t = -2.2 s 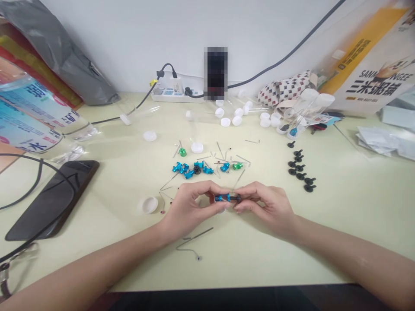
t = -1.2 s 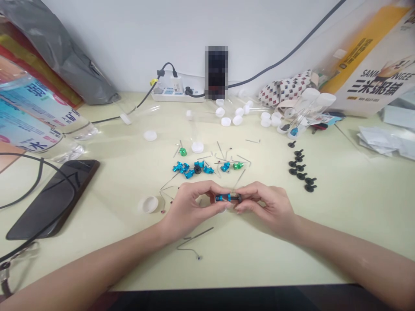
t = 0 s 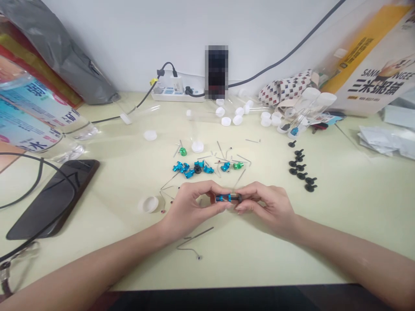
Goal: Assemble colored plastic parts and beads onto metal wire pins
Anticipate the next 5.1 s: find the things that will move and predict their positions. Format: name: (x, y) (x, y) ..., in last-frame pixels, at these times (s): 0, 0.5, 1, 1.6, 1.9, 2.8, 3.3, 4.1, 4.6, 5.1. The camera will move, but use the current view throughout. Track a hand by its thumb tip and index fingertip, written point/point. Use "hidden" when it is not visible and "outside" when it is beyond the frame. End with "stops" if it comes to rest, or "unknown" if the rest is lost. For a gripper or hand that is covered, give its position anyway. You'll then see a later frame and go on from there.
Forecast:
blue part with black screw knob: (228, 198) (228, 198) (227, 197) (228, 197) (228, 197) (227, 193) (226, 192) (225, 188) (225, 188) (227, 195)
left hand: (229, 205)/(230, 198) (228, 206)/(230, 199) (229, 205)/(230, 196) (230, 206)/(230, 199) (230, 205)/(230, 198) (230, 200)/(228, 194) (229, 198)/(228, 192) (226, 196)/(225, 188) (227, 195)/(226, 188) (228, 204)/(229, 194)
right hand: (241, 207)/(237, 200) (241, 208)/(237, 200) (240, 208)/(238, 189) (241, 208)/(238, 197) (241, 208)/(238, 197) unknown

